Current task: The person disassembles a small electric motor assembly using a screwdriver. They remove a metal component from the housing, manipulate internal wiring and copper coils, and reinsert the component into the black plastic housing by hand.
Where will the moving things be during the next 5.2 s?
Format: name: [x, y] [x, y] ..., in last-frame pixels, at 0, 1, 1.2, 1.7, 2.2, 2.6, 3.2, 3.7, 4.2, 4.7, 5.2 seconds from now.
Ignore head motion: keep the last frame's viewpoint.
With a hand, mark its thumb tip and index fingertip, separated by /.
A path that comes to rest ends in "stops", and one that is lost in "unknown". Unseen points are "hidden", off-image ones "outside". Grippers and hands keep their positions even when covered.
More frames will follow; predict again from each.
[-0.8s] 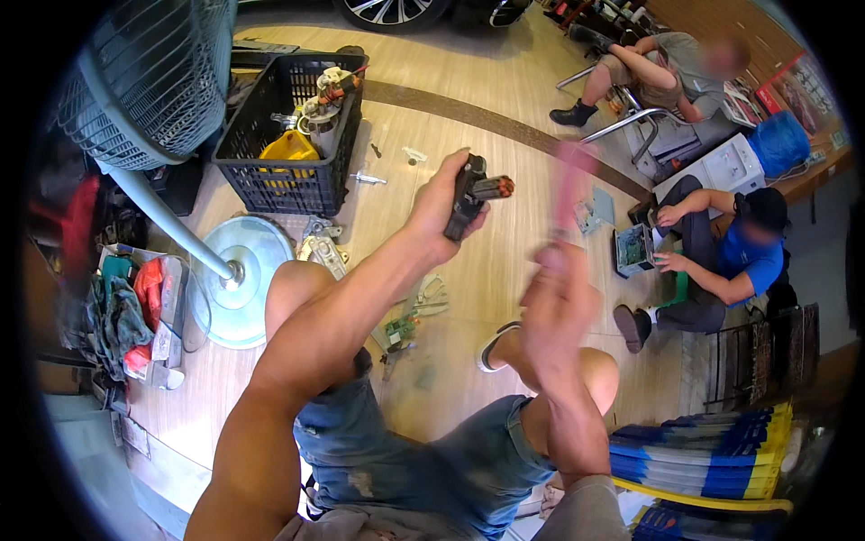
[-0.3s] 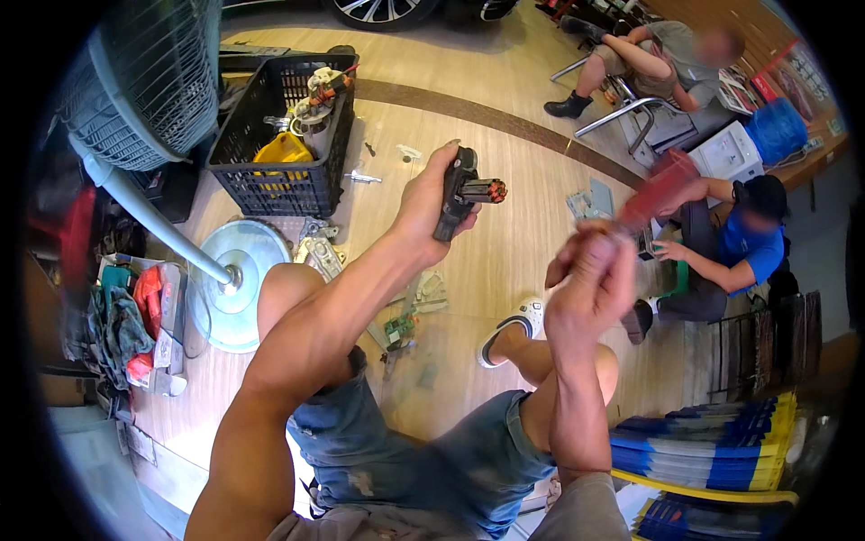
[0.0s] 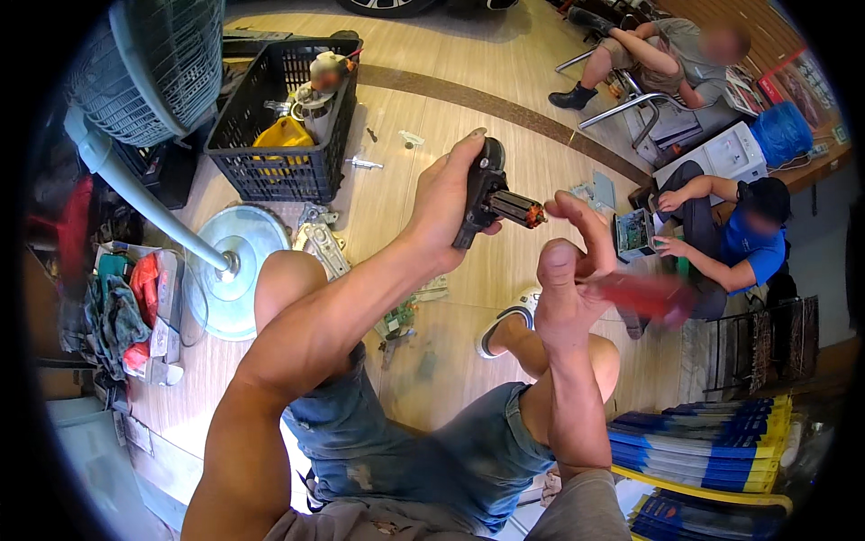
black motor assembly with copper-wound rotor: [488, 195] [486, 206] [490, 199] [496, 196] [487, 171] [399, 141] [388, 153] [379, 152] [361, 149] [369, 169] [340, 172]
red-handled screwdriver: [615, 289] [552, 194] [556, 187] [518, 240] [534, 168] [545, 87] [465, 127] [404, 160] hidden hidden hidden
left hand: [476, 130]/[491, 163] [487, 158]/[497, 173] [496, 152]/[495, 176] [494, 152]/[499, 170] [473, 135]/[482, 140] [428, 95]/[443, 113] [397, 105]/[445, 133] [378, 103]/[429, 114] [387, 106]/[434, 127] [397, 124]/[430, 150] [358, 136]/[386, 154]
right hand: [557, 234]/[565, 201] [550, 156]/[521, 178] [544, 166]/[526, 175] [549, 179]/[531, 195] [517, 160]/[525, 139] [515, 117]/[482, 137] [450, 174]/[438, 144] [546, 246]/[538, 228] [473, 480]/[469, 479] [446, 420]/[443, 419] [450, 410]/[447, 410]

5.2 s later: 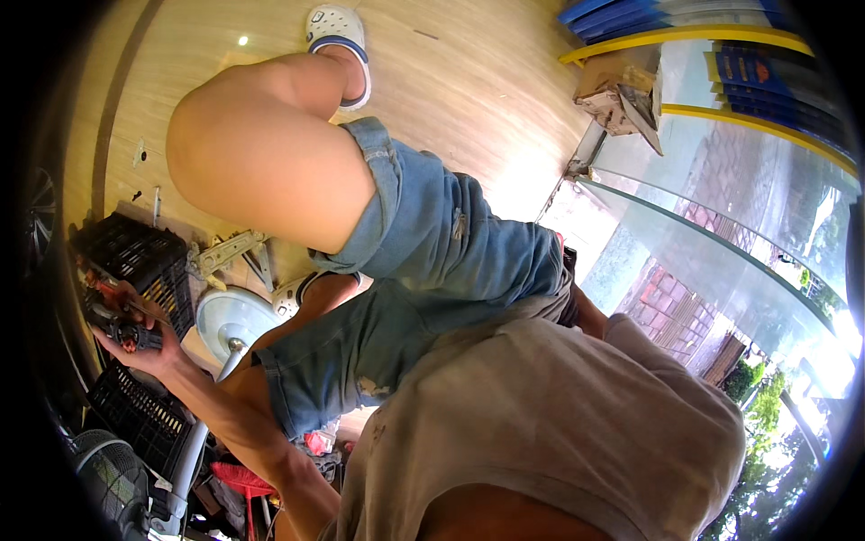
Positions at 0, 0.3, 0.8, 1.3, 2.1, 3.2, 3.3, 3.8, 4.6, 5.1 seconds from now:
black motor assembly with copper-wound rotor: [124, 329] [151, 330] [171, 328] [176, 327] [194, 317] [134, 272] [133, 275] [102, 266] [109, 261] [106, 259]
red-handled screwdriver: hidden [162, 314] [188, 315] [206, 315] [247, 315] [170, 258] [174, 264] [136, 241] [144, 234] [145, 242]
left hand: [98, 329]/[106, 279] [115, 327]/[126, 289] [138, 323]/[143, 295] [139, 325]/[148, 306] [145, 311]/[149, 281] [100, 259]/[116, 234] [97, 265]/[112, 233] [74, 267]/[89, 241] [81, 249]/[98, 229] [78, 247]/[97, 237]
right hand: [404, 184]/[407, 183] [406, 181]/[409, 179] [465, 191]/[467, 189] [557, 198]/[557, 198] [522, 150]/[524, 153] [113, 262]/[128, 232] [111, 273]/[126, 247] [110, 251]/[83, 253] [113, 277]/[87, 262] [120, 274]/[89, 265]

